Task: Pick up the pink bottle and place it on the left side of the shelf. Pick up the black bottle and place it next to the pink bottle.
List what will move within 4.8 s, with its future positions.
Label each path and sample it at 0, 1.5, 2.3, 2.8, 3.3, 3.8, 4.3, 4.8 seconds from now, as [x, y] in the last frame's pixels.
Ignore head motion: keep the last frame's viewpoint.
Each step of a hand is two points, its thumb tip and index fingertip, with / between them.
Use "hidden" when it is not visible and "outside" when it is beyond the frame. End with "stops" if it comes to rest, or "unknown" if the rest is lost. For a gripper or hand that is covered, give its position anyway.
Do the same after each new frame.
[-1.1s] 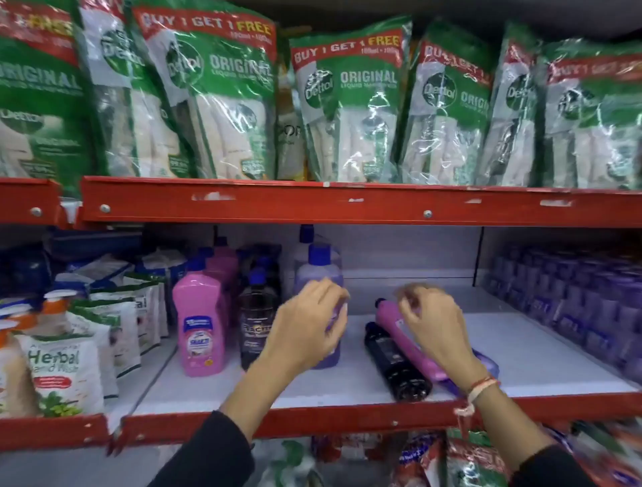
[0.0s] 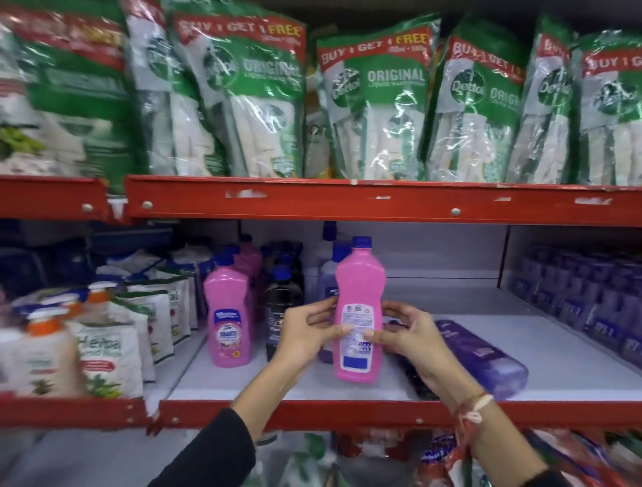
pink Shakti bottle with blue cap: [359, 312] [217, 328] stops
black Bactin bottle with blue cap: [409, 370] [409, 370] [416, 360] [375, 328] [287, 337] [278, 340] stops
left hand: [350, 332]/[338, 302] [203, 363]/[195, 340] [420, 360]/[401, 369] [372, 359]/[363, 333] [278, 379]/[267, 344] [258, 369]/[261, 357] [272, 391]/[257, 341] [256, 370]/[253, 344]
right hand: [365, 337]/[372, 310] [215, 370]/[232, 325] [431, 364]/[432, 367] [386, 359]/[392, 336] [298, 370]/[307, 346] [264, 373]/[281, 341] [288, 368]/[285, 340] [288, 371]/[304, 331]

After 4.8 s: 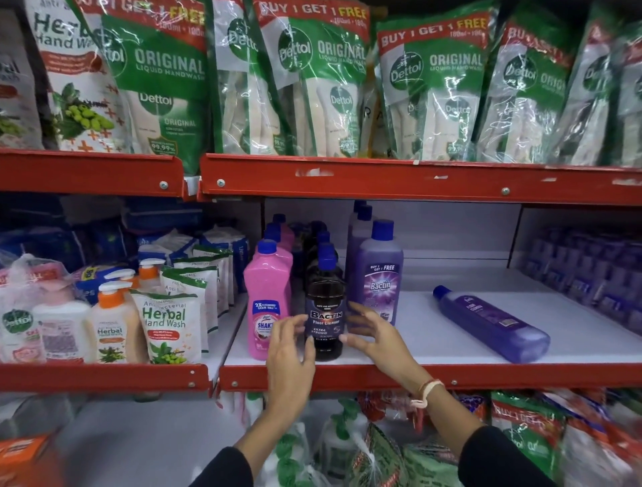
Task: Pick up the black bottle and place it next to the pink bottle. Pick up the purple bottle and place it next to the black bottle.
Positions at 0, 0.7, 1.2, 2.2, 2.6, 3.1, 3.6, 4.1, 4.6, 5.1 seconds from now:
purple Bactin bottle with blue cap: [492, 323] [494, 326] [485, 322] [400, 300] [395, 301] [388, 296] stops
left hand: [313, 337]/[309, 314] [480, 314]/[468, 325] [487, 319]/[473, 314] [400, 327]/[380, 301] [392, 331]/[376, 308] [388, 333]/[361, 295] [271, 329]/[277, 313] [239, 314]/[249, 291] [247, 337]/[251, 316] [316, 311]/[303, 293]
right hand: [339, 339]/[348, 304] [506, 310]/[512, 323] [489, 320]/[491, 321] [406, 330]/[418, 309] [391, 339]/[391, 308] [396, 331]/[399, 290] [317, 326]/[312, 307] [276, 325]/[280, 296] [324, 330]/[318, 321] [336, 333]/[344, 298]

